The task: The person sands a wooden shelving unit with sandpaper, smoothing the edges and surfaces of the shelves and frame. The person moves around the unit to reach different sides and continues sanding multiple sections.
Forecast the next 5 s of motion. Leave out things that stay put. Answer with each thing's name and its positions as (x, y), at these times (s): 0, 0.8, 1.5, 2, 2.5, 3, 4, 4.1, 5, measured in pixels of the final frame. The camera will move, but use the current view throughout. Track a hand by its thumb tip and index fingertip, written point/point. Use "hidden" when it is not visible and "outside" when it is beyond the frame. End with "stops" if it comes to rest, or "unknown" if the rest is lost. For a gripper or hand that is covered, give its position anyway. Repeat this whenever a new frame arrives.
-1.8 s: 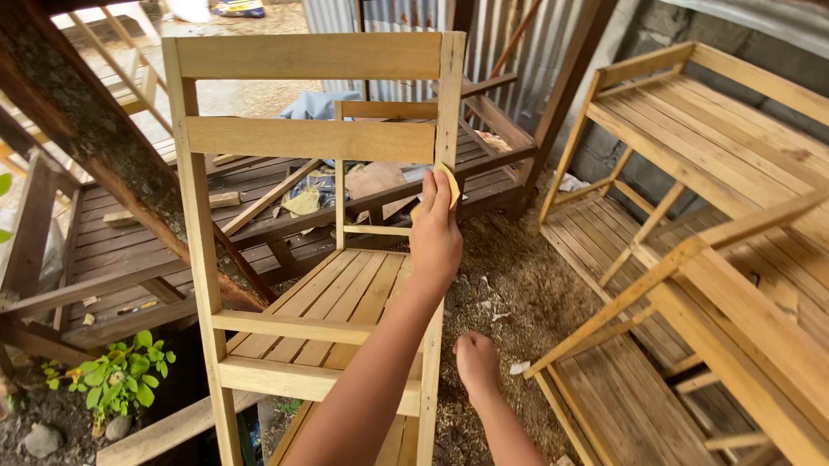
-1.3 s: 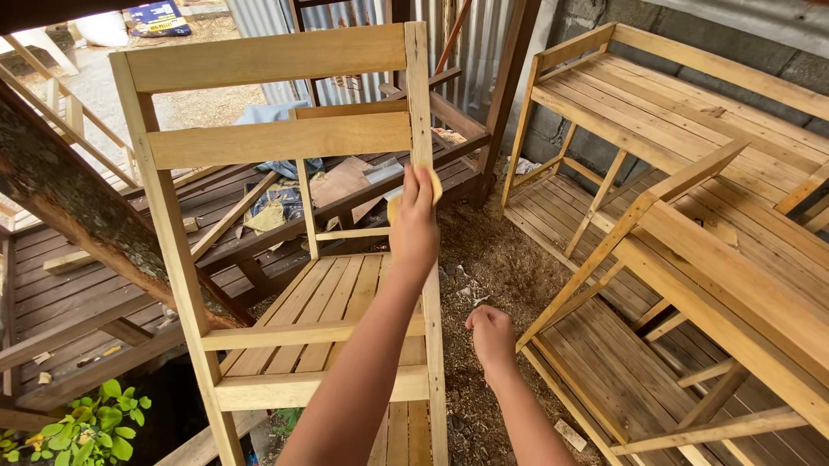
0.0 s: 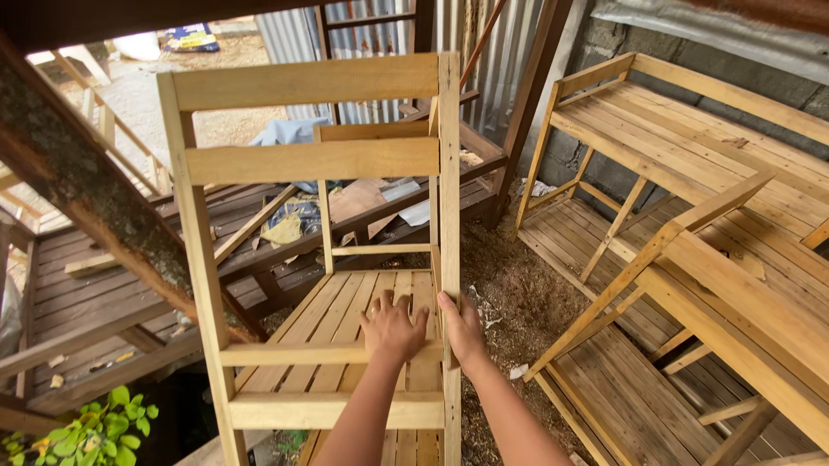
piece of sandpaper, tan with a dark side: (455, 301) (456, 187) (466, 304) (441, 306) (433, 336) (430, 333) (302, 336) (301, 339) (411, 342)
left hand: (425, 310)/(404, 303) (422, 320)/(405, 301) (424, 321)/(409, 306) (414, 317)/(409, 298) (291, 351)/(290, 324) (236, 320)/(238, 317) (238, 320)/(240, 316) (235, 317)/(237, 314) (221, 311)/(226, 320)
right hand: (441, 292)/(440, 296) (448, 203)/(459, 174) (460, 290)/(445, 307) (467, 289)/(447, 305) (381, 339)/(388, 329) (386, 338)/(390, 331) (255, 358)/(254, 338) (249, 354)/(252, 338) (376, 351)/(358, 332)

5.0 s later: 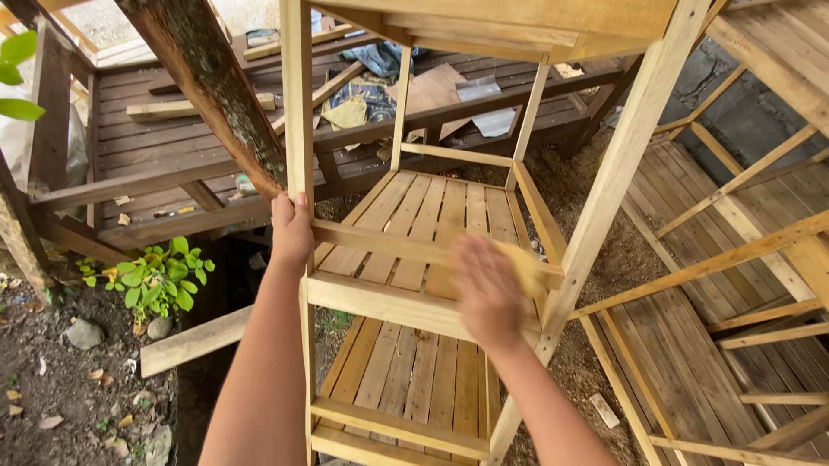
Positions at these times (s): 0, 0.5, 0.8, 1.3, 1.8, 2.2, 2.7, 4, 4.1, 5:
piece of sandpaper, tan with a dark side: (517, 267) (409, 240) (423, 244) (436, 246) (551, 286) (514, 285) (471, 284) (448, 278) (446, 277) (521, 285)
left hand: (304, 186)/(306, 197) (314, 195)/(319, 199) (314, 197)/(327, 198) (317, 202)/(336, 208) (321, 202)/(333, 201) (352, 220)/(317, 192) (459, 238)/(460, 225) (541, 295)/(525, 278) (543, 297)/(523, 278) (547, 303)/(516, 279)
right hand: (471, 267)/(457, 242) (371, 275)/(355, 248) (378, 260)/(359, 242) (374, 276)/(371, 245) (509, 303)/(489, 283) (487, 314)/(485, 290) (449, 291)/(449, 268) (583, 296)/(561, 279) stops

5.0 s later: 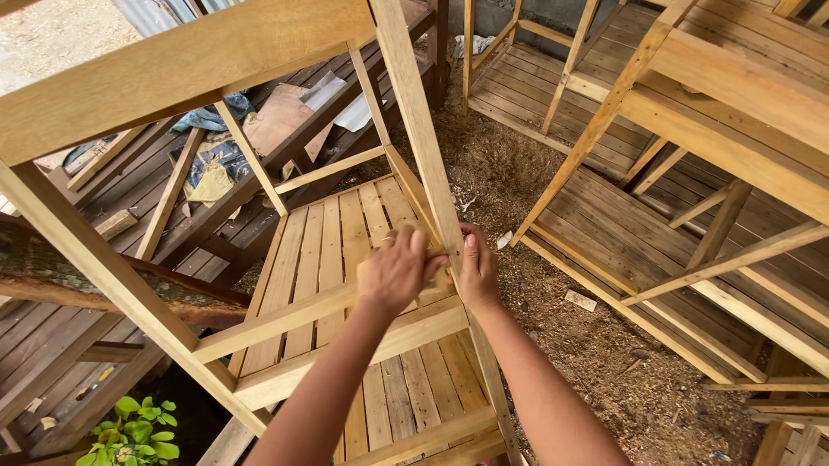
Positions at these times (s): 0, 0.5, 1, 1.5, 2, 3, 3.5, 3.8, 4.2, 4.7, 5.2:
piece of sandpaper, tan with a dark side: (417, 252) (419, 266) (335, 293) (422, 285) (439, 276) (391, 277) (425, 279) (422, 256) (373, 285) stops
left hand: (444, 256)/(412, 249) (430, 263)/(408, 263) (413, 274)/(387, 268) (412, 276)/(415, 265) (438, 271)/(436, 272) (442, 271)/(442, 271) (421, 260)/(405, 270) (423, 241)/(406, 241) (439, 266)/(427, 241) (427, 258)/(427, 243) (446, 262)/(434, 243)

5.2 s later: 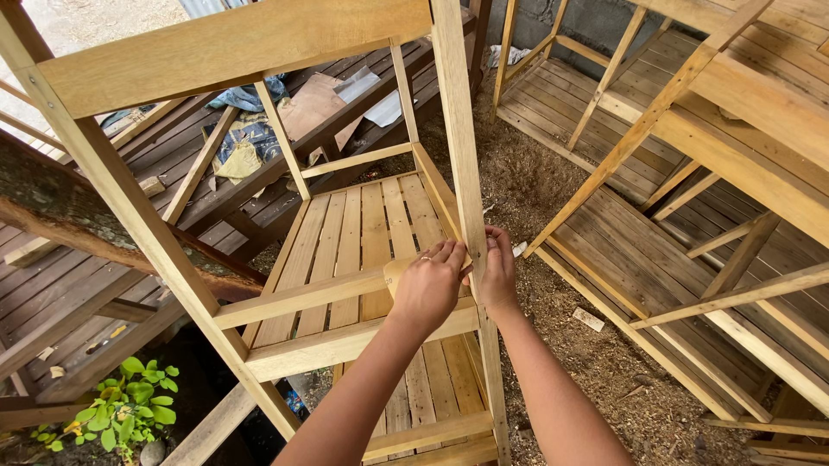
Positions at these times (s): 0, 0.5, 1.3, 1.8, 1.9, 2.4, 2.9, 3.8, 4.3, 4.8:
piece of sandpaper, tan with a dark side: (398, 274) (401, 269) (378, 276) (407, 266) (378, 276) (380, 274) (404, 266) (383, 277) (329, 358) (454, 289)
left hand: (468, 262)/(458, 242) (465, 263)/(462, 242) (431, 267)/(437, 259) (462, 250)/(462, 250) (425, 258)/(444, 253) (435, 257)/(449, 251) (459, 257)/(462, 250) (402, 298)/(422, 258) (321, 352)/(327, 347) (261, 320)/(216, 316)
right hand: (492, 238)/(477, 232) (496, 239)/(482, 229) (497, 239)/(481, 231) (497, 232)/(481, 227) (499, 241)/(483, 230) (496, 239)/(480, 230) (494, 236)/(481, 229) (506, 227)/(492, 219) (421, 301)/(424, 269) (414, 294)/(412, 285)

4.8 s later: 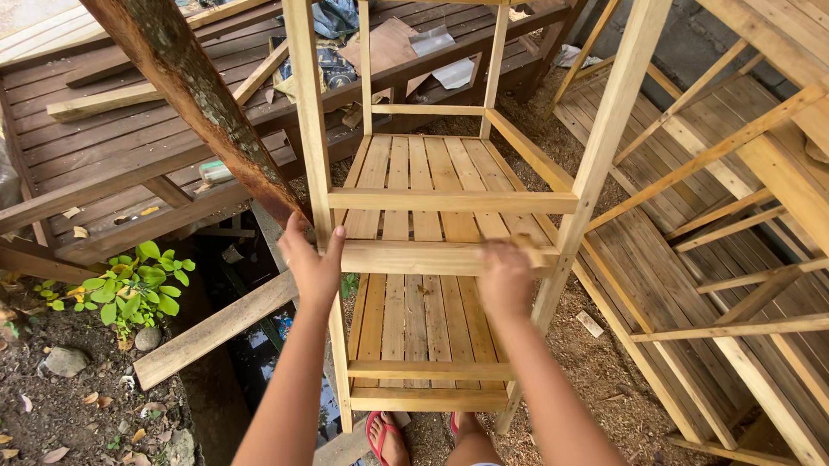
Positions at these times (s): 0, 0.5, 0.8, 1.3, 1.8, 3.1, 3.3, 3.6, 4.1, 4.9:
piece of sandpaper, tan with a dark side: (525, 251) (555, 249) (398, 245) (394, 245) (420, 241) (401, 242) (414, 242) (395, 242) (396, 247) (530, 269)
left hand: (341, 229)/(299, 214) (345, 196)/(341, 202) (343, 201)/(349, 222) (344, 207)/(347, 208) (343, 203)/(348, 204) (340, 212)/(348, 214) (340, 212)/(348, 213) (341, 211)/(349, 215) (336, 207)/(347, 209) (331, 210)/(339, 217)
right hand: (484, 246)/(483, 238) (512, 244)/(514, 236) (373, 264)/(369, 250) (364, 272)/(359, 255) (377, 253)/(380, 236) (371, 263)/(365, 254) (379, 261)/(373, 249) (350, 263)/(348, 250) (368, 264)/(360, 252) (479, 270)/(477, 268)

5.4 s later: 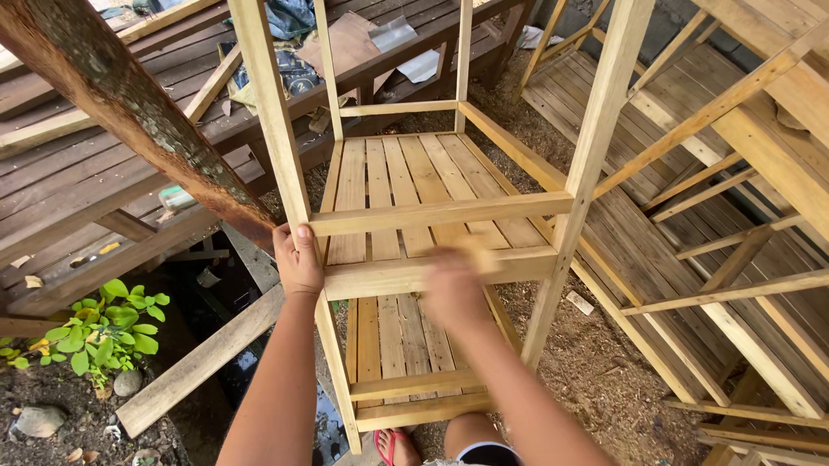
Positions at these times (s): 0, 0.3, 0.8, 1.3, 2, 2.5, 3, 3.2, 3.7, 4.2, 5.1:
piece of sandpaper, tan with a dark side: (474, 256) (507, 231) (460, 241) (431, 241) (373, 255) (327, 262) (530, 255) (473, 247) (534, 247) (503, 253) (330, 248)
left hand: (306, 220)/(313, 219) (347, 254)/(339, 236) (384, 239)/(363, 223) (375, 230)/(365, 228) (313, 318)/(310, 290) (328, 319)/(325, 288) (421, 296)/(415, 291) (442, 281)/(446, 287) (450, 280)/(453, 284) (363, 306)/(365, 296) (289, 294)/(295, 256)
right hand: (448, 276)/(440, 272) (486, 232)/(490, 227) (438, 217)/(446, 219) (416, 264)/(415, 272) (379, 288)/(347, 280) (338, 304)/(309, 289) (501, 280)/(484, 263) (477, 280)/(452, 269) (505, 276)/(498, 255) (489, 283)/(460, 273) (343, 292)/(304, 280)

